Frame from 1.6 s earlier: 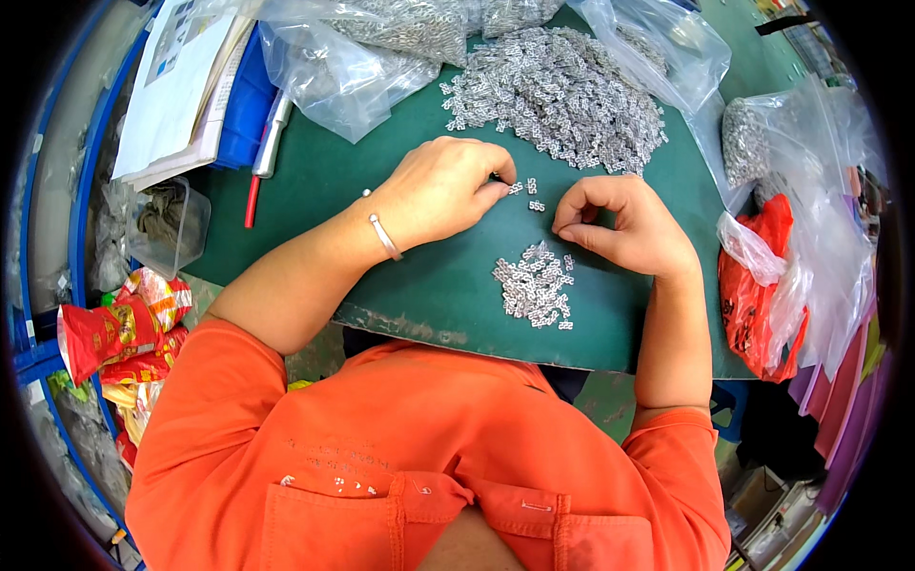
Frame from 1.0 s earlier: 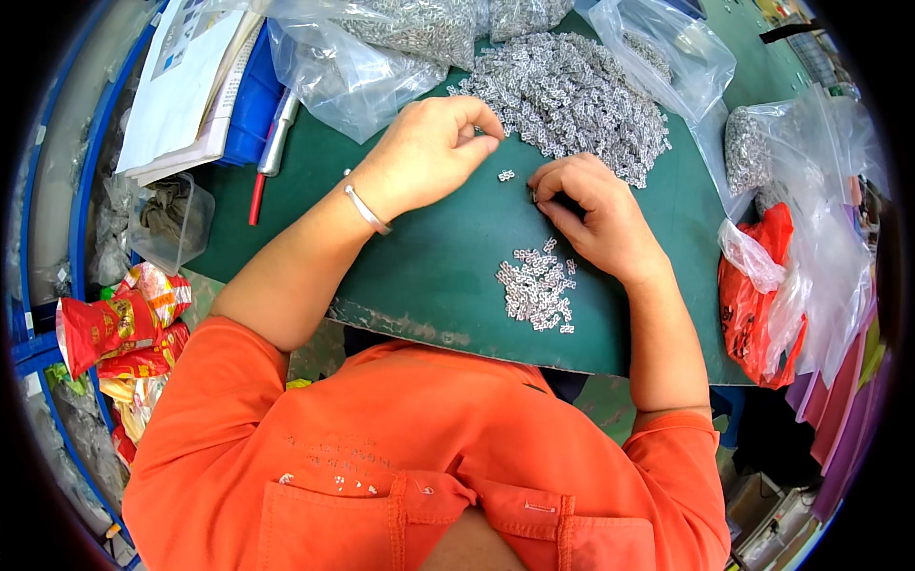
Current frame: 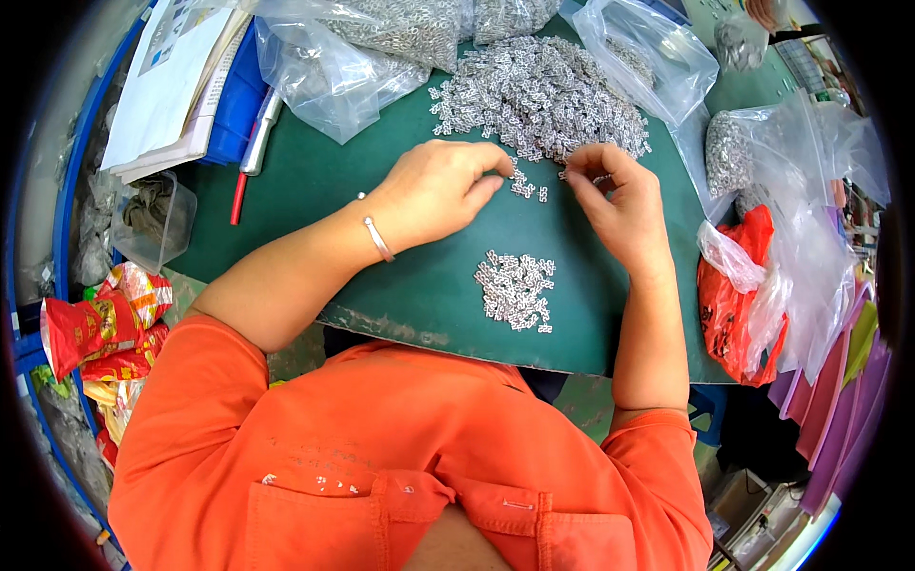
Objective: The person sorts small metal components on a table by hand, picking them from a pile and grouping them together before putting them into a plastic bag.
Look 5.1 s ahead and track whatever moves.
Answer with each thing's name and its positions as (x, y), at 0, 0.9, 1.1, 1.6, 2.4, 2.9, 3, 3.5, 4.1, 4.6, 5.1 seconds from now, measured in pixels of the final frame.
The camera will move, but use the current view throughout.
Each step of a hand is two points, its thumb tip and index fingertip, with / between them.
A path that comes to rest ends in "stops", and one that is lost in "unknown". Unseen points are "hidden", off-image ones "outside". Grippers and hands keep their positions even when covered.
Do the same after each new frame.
clear plastic bag of round metal discs: (741, 40) (741, 40) (741, 40) (741, 40) (741, 40) (741, 40) (741, 40) (741, 40) (741, 40) (741, 63) (738, 62)
left hand: (497, 182)/(506, 167) (497, 192)/(506, 173) (495, 192)/(503, 178) (494, 198)/(495, 191) (491, 204)/(494, 191) (496, 259)/(494, 256) (495, 251)/(491, 241) (495, 228)/(487, 222) (499, 208)/(491, 206) (501, 205)/(491, 205) (488, 203)/(480, 202)
right hand: (573, 181)/(573, 163) (534, 218)/(538, 209) (520, 201)/(527, 188) (534, 214)/(532, 201) (555, 208)/(558, 198) (548, 216)/(549, 208) (536, 217)/(542, 203) (524, 222)/(523, 206) (581, 164)/(581, 151) (775, 44)/(792, 36) (729, 22)/(727, 18)

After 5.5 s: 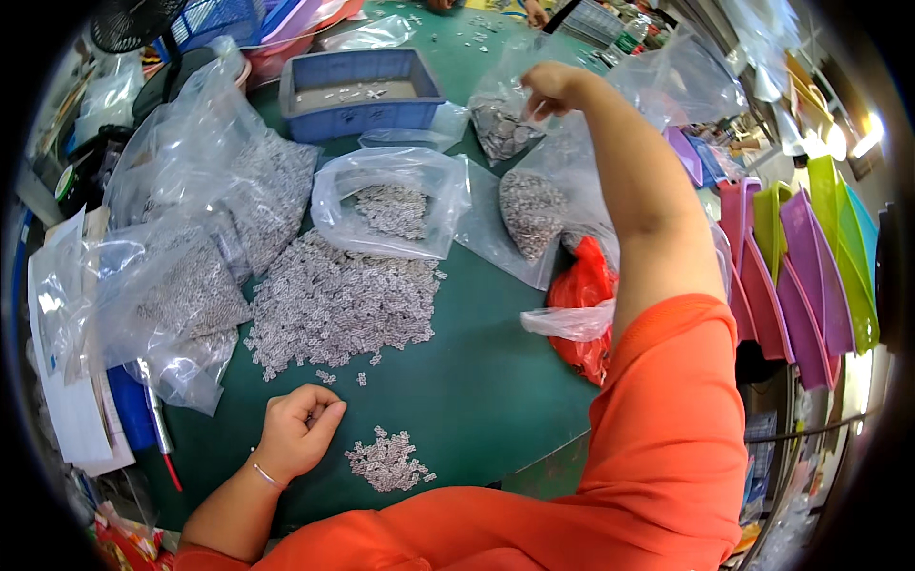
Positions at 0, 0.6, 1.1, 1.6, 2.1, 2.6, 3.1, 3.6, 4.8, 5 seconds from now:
round silver metal disc: hidden hidden (541, 80) (580, 91) (637, 209) (677, 297) (695, 328) (692, 334) (737, 375) (753, 385)
left hand: (339, 405)/(333, 407) (340, 411)/(334, 413) (338, 403)/(332, 406) (340, 396)/(334, 399) (336, 394)/(328, 397) (325, 390)/(319, 397) stops
right hand: (528, 93)/(521, 93) (512, 107)/(524, 105) (539, 79)/(540, 77) (603, 91)/(584, 87) (660, 219)/(649, 208) (691, 312)/(685, 303) (705, 343)/(700, 337) (701, 348)/(697, 344) (740, 387)/(737, 380) (751, 397)/(749, 387)

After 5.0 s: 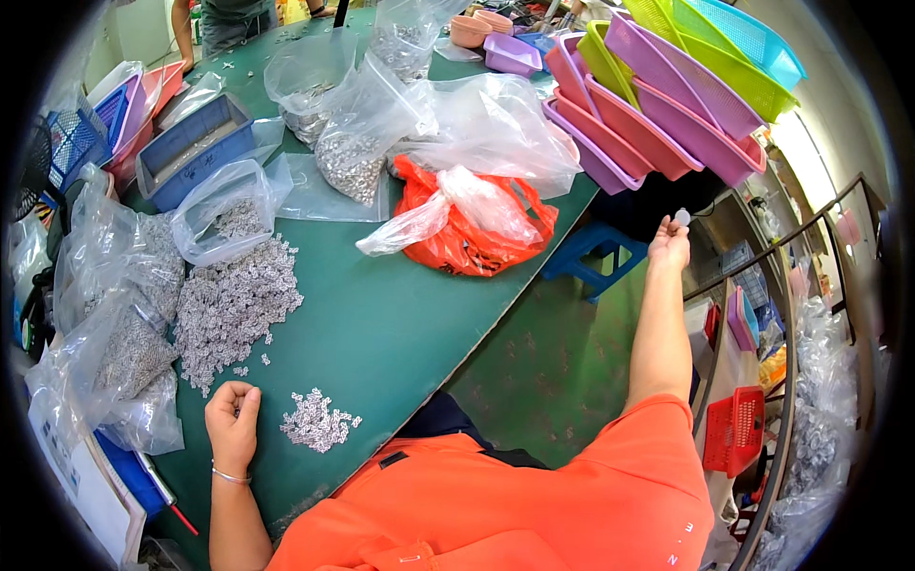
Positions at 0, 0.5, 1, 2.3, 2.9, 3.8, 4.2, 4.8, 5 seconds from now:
round silver metal disc: (682, 217) (719, 222) (729, 233) hidden hidden hidden hidden hidden hidden
right hand: (688, 229)/(679, 221) (718, 229)/(713, 226) (716, 225)/(716, 224) (694, 230)/(695, 222) (688, 217)/(682, 211) (403, 106)/(414, 68) (399, 203)/(409, 196) (329, 93)/(334, 59) (323, 127)/(328, 85)

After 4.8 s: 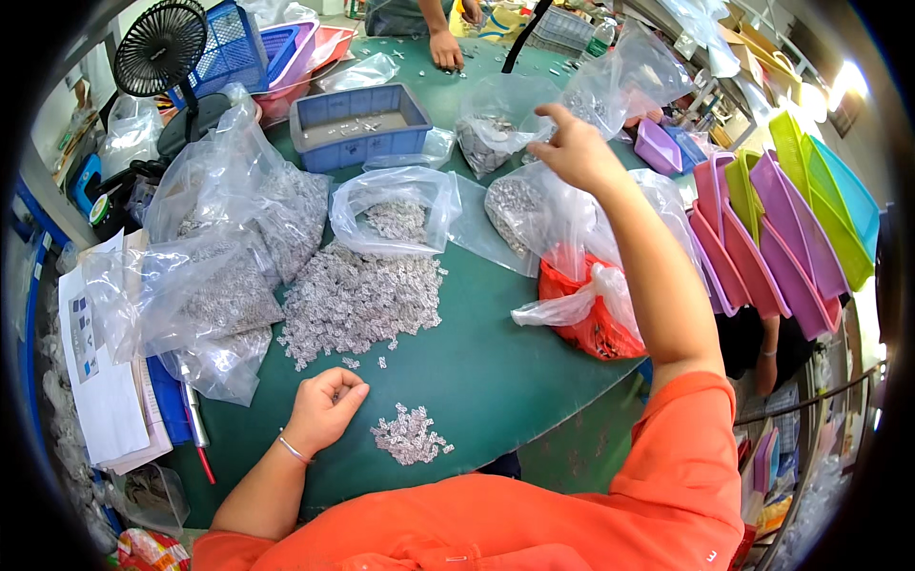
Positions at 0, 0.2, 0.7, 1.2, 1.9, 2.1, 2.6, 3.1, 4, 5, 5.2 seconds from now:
clear plastic bag of round metal discs: (496, 128) (496, 128) (493, 126) (549, 135) (752, 419) (761, 410) (741, 406) (733, 407) (781, 377) hidden hidden
left hand: (365, 390)/(360, 392) (364, 388)/(357, 391) (366, 380)/(361, 385) (359, 376)/(354, 380) (335, 357)/(332, 365) (333, 354)/(331, 362) (330, 356)/(329, 365) (330, 356)/(329, 366) (326, 359)/(325, 367) (348, 382)/(343, 389) (354, 390)/(348, 395)
right hand: (535, 143)/(545, 111) (503, 165)/(516, 125) (518, 81)/(509, 95) (639, 37)/(641, 51) (825, 385)/(823, 388) (820, 389)/(817, 395) (799, 392)/(798, 392) (799, 385)/(797, 383) (795, 396)/(791, 390) (535, 433)/(512, 404) (539, 441)/(510, 409)

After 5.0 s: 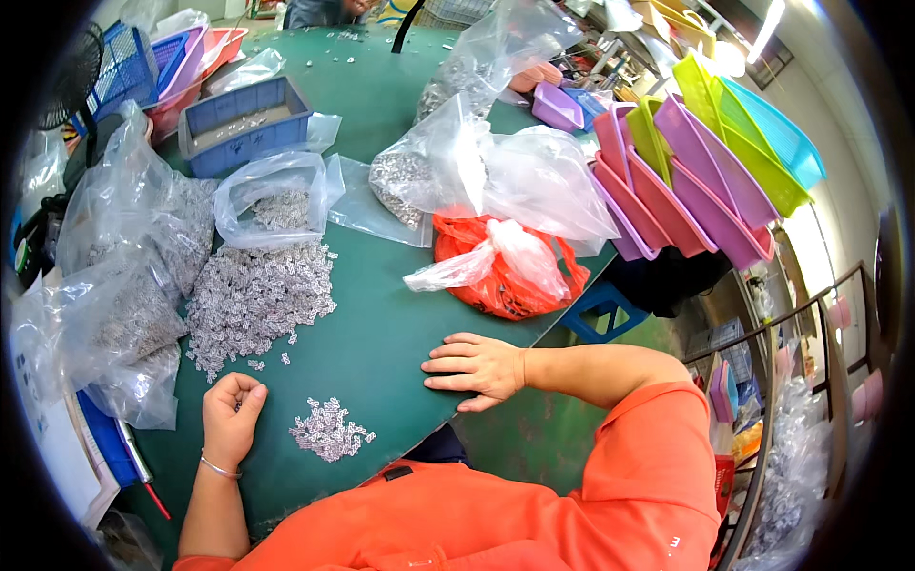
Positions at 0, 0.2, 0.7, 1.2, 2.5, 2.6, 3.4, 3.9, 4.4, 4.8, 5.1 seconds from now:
left hand: (262, 388)/(259, 396) (268, 394)/(265, 401) (275, 402)/(271, 406) (279, 399)/(276, 402) (280, 398)/(277, 402) (281, 399)/(277, 402) (273, 400)/(269, 407) (270, 399)/(267, 408) (269, 397)/(265, 405) (270, 389)/(266, 396) (271, 389)/(267, 390)

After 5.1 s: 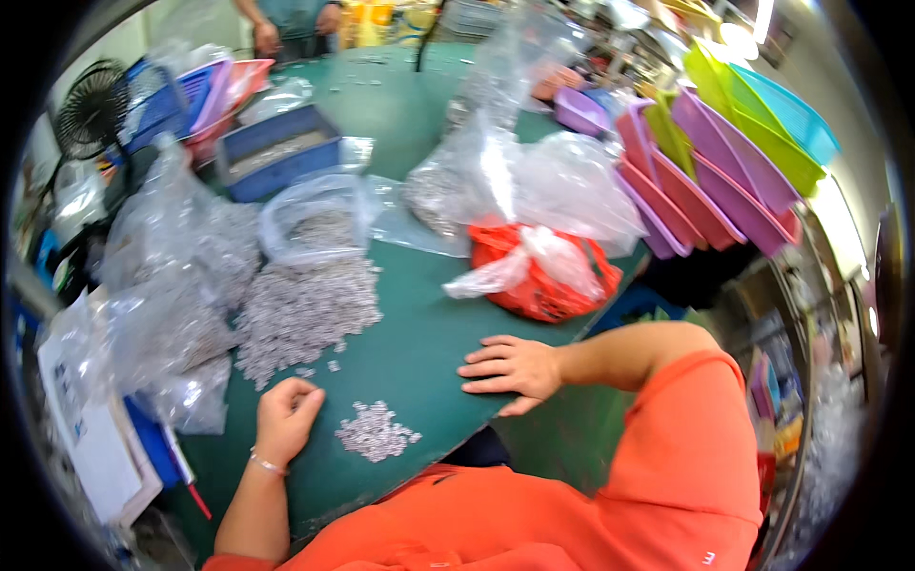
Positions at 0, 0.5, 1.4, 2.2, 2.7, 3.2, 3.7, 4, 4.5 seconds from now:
left hand: (319, 394)/(315, 396) (328, 393)/(324, 395) (322, 392)/(318, 395) (315, 393)/(312, 399) (303, 390)/(299, 401) (343, 387)/(340, 383) (355, 375)/(353, 375) stops

